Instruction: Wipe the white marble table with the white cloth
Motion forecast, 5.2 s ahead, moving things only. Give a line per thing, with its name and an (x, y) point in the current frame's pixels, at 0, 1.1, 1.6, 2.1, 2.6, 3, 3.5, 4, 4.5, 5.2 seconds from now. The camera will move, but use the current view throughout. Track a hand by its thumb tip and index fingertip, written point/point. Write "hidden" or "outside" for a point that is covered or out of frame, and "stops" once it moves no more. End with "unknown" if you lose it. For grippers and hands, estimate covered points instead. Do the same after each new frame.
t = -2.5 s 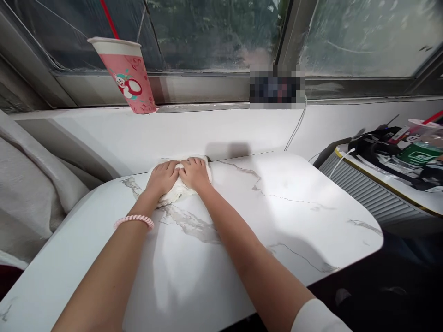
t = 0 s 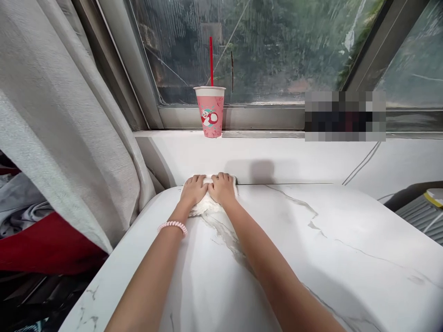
white cloth: (209, 194) outside (129, 302) (174, 218) (178, 201) (175, 209) outside (193, 265) (212, 201) (222, 249)
left hand: (205, 183)/(205, 176) (142, 306)/(150, 268) (125, 275)/(141, 246) (171, 206)/(176, 197) (177, 189)/(180, 182) (171, 198)/(174, 190) (133, 311)/(142, 273) (187, 247)/(189, 227) (209, 191)/(208, 183) (215, 233)/(213, 216)
right hand: (212, 183)/(212, 181) (144, 324)/(155, 287) (121, 296)/(129, 265) (175, 206)/(174, 202) (177, 190)/(176, 188) (175, 200)/(173, 196) outside/(138, 300) (193, 258)/(188, 245) (213, 193)/(209, 187) (223, 243)/(216, 228)

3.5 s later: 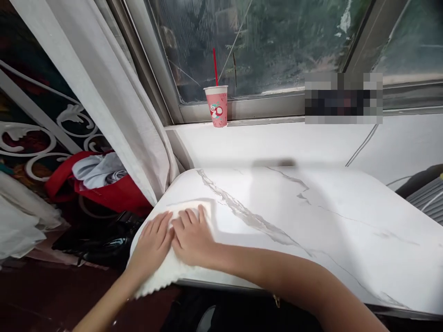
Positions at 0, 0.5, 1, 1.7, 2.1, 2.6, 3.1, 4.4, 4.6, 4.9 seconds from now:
white cloth: (172, 243) (204, 216) (220, 179) (224, 209) (234, 259) (248, 258) (256, 220) (271, 220) (289, 255) (310, 266)
left hand: (170, 233)/(173, 217) (201, 205)/(202, 194) (217, 171)/(217, 167) (220, 198)/(220, 188) (229, 241)/(231, 218) (247, 243)/(245, 219) (256, 207)/(253, 194) (271, 204)/(271, 194) (290, 237)/(286, 218) (317, 251)/(309, 223)
right hand: (172, 238)/(172, 225) (204, 209)/(200, 203) (220, 172)/(217, 169) (224, 203)/(220, 194) (236, 249)/(231, 234) (250, 239)/(242, 224) (261, 200)/(253, 198) (276, 205)/(273, 195) (295, 232)/(286, 215) (317, 239)/(302, 221)

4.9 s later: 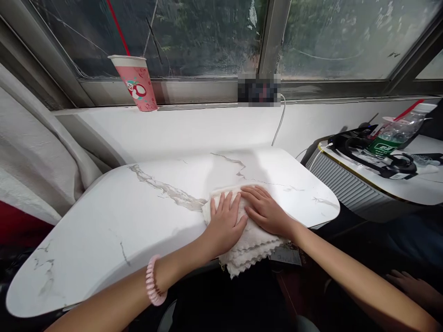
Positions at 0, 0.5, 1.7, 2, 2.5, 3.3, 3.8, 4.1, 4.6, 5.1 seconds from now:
white cloth: (242, 229) (234, 175) (237, 181) (253, 212) (264, 208) (242, 160) (243, 161) (249, 171) (272, 215) (296, 210)
left hand: (246, 215)/(243, 195) (234, 167)/(232, 157) (240, 171)/(236, 163) (257, 202)/(249, 187) (272, 198)/(262, 183) (247, 151)/(245, 147) (246, 151)/(244, 146) (252, 161)/(248, 154) (280, 207)/(270, 188) (307, 203)/(293, 186)
right hand: (246, 205)/(237, 195) (235, 162)/(230, 158) (243, 166)/(238, 161) (254, 193)/(245, 184) (266, 186)/(258, 180) (247, 149)/(244, 146) (247, 148)/(244, 145) (252, 157)/(248, 153) (279, 196)/(270, 186) (298, 192)/(288, 183)

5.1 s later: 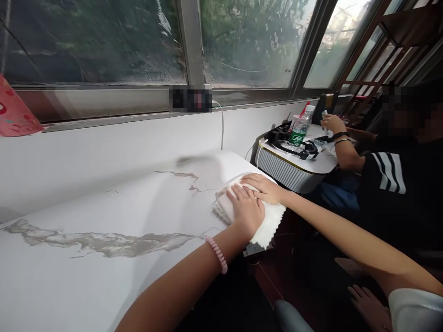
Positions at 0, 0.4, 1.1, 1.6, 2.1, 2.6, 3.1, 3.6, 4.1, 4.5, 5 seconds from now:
white cloth: (251, 208) (228, 181) (216, 168) (230, 175) (243, 208) (200, 203) (183, 181) (172, 183) (180, 229) (157, 307) (126, 223)
left hand: (257, 200)/(243, 186) (231, 174)/(224, 166) (221, 158)/(217, 154) (235, 167)/(228, 160) (246, 199)/(238, 186) (202, 190)/(201, 181) (183, 171)/(185, 167) (170, 174)/(171, 169) (182, 215)/(179, 203) (159, 285)/(159, 251) (120, 210)/(125, 199)
right hand: (248, 191)/(239, 185) (227, 168)/(221, 164) (218, 155)/(214, 152) (233, 162)/(228, 158) (243, 190)/(237, 182) (204, 183)/(201, 179) (186, 166)/(184, 163) (174, 168)/(172, 165) (184, 206)/(180, 197) (161, 266)/(157, 242) (125, 202)/(123, 197)

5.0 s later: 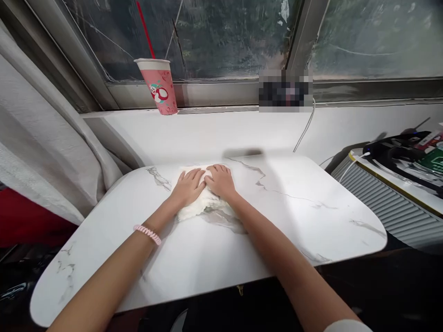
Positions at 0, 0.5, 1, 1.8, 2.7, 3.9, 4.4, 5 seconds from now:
white cloth: (204, 192) (203, 175) (200, 170) (195, 221) (164, 212) (144, 180) (102, 264) (152, 282)
left hand: (205, 181)/(207, 173) (204, 161)/(208, 161) (201, 160)/(205, 157) (195, 203)/(199, 193) (164, 198)/(170, 188) (145, 171)/(152, 166) (107, 244)/(118, 224) (154, 253)/(155, 231)
right hand: (208, 175)/(206, 171) (210, 161)/(208, 159) (207, 158)/(206, 157) (200, 200)/(199, 191) (164, 196)/(167, 187) (145, 170)/(150, 167) (100, 244)/(113, 219) (152, 255)/(149, 234)

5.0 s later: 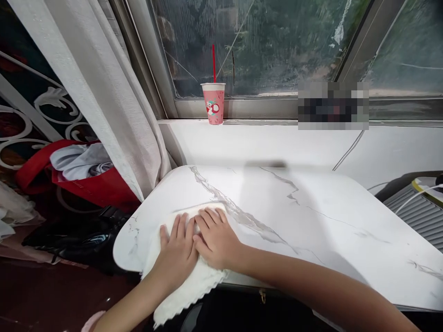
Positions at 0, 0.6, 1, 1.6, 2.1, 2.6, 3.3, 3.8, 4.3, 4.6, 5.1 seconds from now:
white cloth: (190, 260) (222, 176) (229, 176) (238, 222) (265, 266) (264, 217) (258, 180) (262, 177) (284, 192) (289, 227) (336, 262)
left hand: (194, 237)/(193, 219) (225, 166)/(225, 164) (231, 168)/(232, 165) (240, 209)/(238, 198) (273, 252)/(268, 227) (271, 206)/(265, 190) (261, 170)/(260, 165) (267, 169)/(263, 165) (292, 184)/(285, 175) (299, 216)/(288, 198) (356, 256)/(335, 226)
right hand: (194, 237)/(192, 219) (227, 166)/(223, 164) (233, 168)/(231, 165) (245, 211)/(240, 199) (276, 251)/(265, 226) (270, 203)/(263, 193) (265, 169)/(260, 165) (270, 168)/(264, 164) (294, 183)/(287, 176) (302, 212)/(291, 200) (348, 244)/(334, 224)

